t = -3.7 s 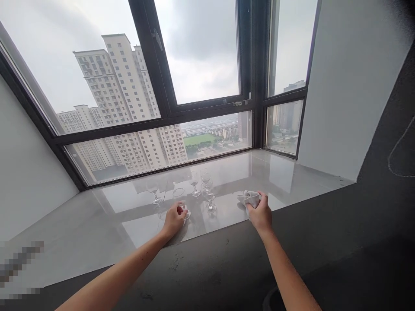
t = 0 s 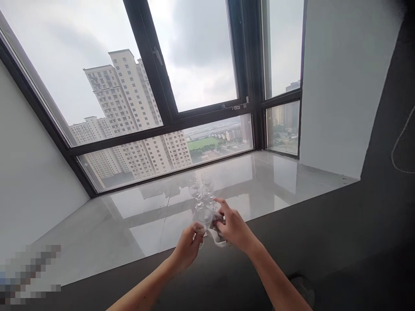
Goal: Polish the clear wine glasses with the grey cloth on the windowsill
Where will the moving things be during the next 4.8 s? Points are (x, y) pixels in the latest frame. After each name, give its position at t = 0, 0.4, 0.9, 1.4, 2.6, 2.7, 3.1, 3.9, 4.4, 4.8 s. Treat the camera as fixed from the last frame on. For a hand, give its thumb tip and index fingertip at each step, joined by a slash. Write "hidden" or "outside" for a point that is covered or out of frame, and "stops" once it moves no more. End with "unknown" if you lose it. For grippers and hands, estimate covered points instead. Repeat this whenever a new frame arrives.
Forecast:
grey cloth: (217, 226) (208, 222) (215, 238) (235, 214) (238, 206) stops
clear wine glass: (202, 218) (200, 216) (194, 224) (195, 205) (147, 197) (145, 201) stops
clear wine glass: (195, 192) (195, 192) (195, 192) (195, 192) (195, 192) (195, 192) (195, 193) (156, 206) (147, 206) (151, 202)
left hand: (203, 229)/(204, 234) (211, 226)/(216, 225) (200, 235)/(202, 239) (201, 210)/(200, 214) (161, 208)/(155, 209) (173, 209)/(166, 210) (200, 205)/(193, 202) (164, 212)/(162, 216) (151, 214)/(151, 212) (152, 211)/(155, 207)
right hand: (217, 220)/(212, 201) (207, 217)/(212, 201) (210, 218)/(210, 201) (239, 207)/(239, 193) (244, 204)/(247, 195) stops

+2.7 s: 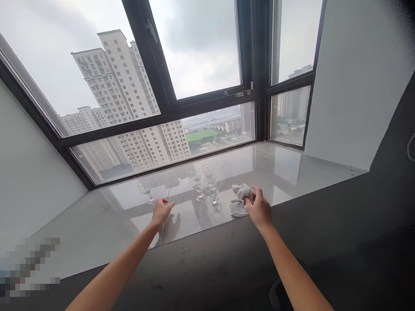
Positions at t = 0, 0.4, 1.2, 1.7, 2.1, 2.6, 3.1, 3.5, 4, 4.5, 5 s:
clear wine glass: (197, 187) (196, 186) (154, 200) (144, 200) (148, 196) (153, 193) stops
clear wine glass: (215, 194) (215, 194) (215, 194) (215, 194) (215, 194) (215, 194) (215, 194) (213, 193) (175, 195) (136, 212) hidden
left hand: (173, 201)/(166, 202) (201, 198)/(194, 194) (164, 204)/(161, 208) (150, 206)/(151, 204) (152, 204)/(155, 199) (150, 204)/(150, 202) (178, 210)/(179, 210) (214, 213)/(219, 199) (183, 218)/(187, 208) (152, 221)/(153, 214) unknown

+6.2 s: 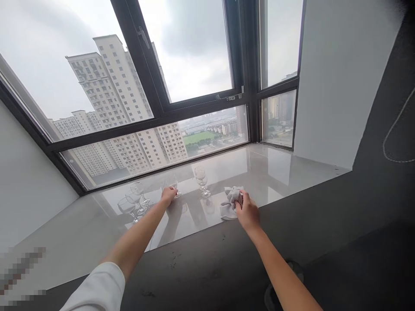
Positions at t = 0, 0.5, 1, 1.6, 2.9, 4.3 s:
clear wine glass: (172, 184) (155, 186) (154, 187) (154, 191) stops
clear wine glass: (203, 183) (203, 183) (203, 183) (202, 184) (155, 200) (145, 204)
clear wine glass: (200, 175) (200, 175) (200, 175) (200, 175) (200, 175) (147, 207)
left hand: (177, 192)/(177, 194) (161, 195)/(160, 195) (167, 193)/(166, 194) (206, 189)/(205, 190) (165, 204)/(164, 205) (162, 220)/(162, 211)
right hand: (239, 200)/(239, 192) (238, 200)/(239, 192) (238, 200)/(239, 192) (238, 200)/(239, 192) (238, 200)/(239, 192) (230, 196)/(229, 188)

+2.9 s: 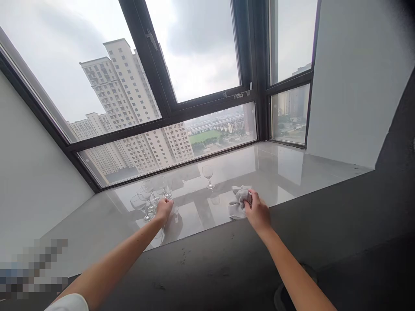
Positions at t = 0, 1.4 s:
clear wine glass: (164, 198) (155, 201)
clear wine glass: (208, 175) (159, 204)
left hand: (174, 202)/(173, 203) (171, 217)/(171, 208)
right hand: (247, 199)/(248, 192) (238, 195)/(238, 187)

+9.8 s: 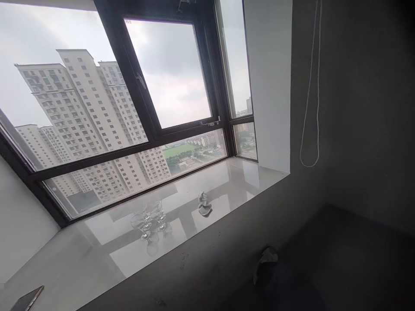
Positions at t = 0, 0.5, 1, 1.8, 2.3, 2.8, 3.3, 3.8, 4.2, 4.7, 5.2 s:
grey cloth: (205, 205) (205, 205) (205, 205) (204, 204) (205, 208) (205, 211) (205, 210) (213, 199) (214, 196) (213, 199) (207, 205)
clear wine glass: (160, 219) (160, 219) (160, 219) (158, 220) (169, 214) (188, 204) (192, 204) (195, 204) (200, 203) (201, 204) (201, 209)

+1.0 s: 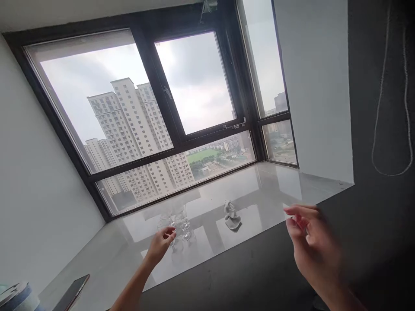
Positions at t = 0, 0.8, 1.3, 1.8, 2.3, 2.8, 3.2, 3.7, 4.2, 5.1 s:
grey cloth: (231, 217) (232, 215) (233, 219) (233, 223) (232, 222) (242, 210) (244, 207) (242, 210) (235, 217) (231, 220)
clear wine glass: (184, 228) (182, 227) (193, 221) (212, 213) (217, 213) (221, 213) (226, 212) (227, 214) (228, 220) (223, 221)
left hand: (177, 231)/(176, 230) (191, 232)/(188, 234) (203, 226)/(200, 230) (217, 215)/(218, 218) (216, 216)/(219, 217) (216, 217)/(217, 217) (220, 218)/(221, 220) (219, 219)/(221, 223) (222, 221)/(224, 224) (223, 221)/(226, 223)

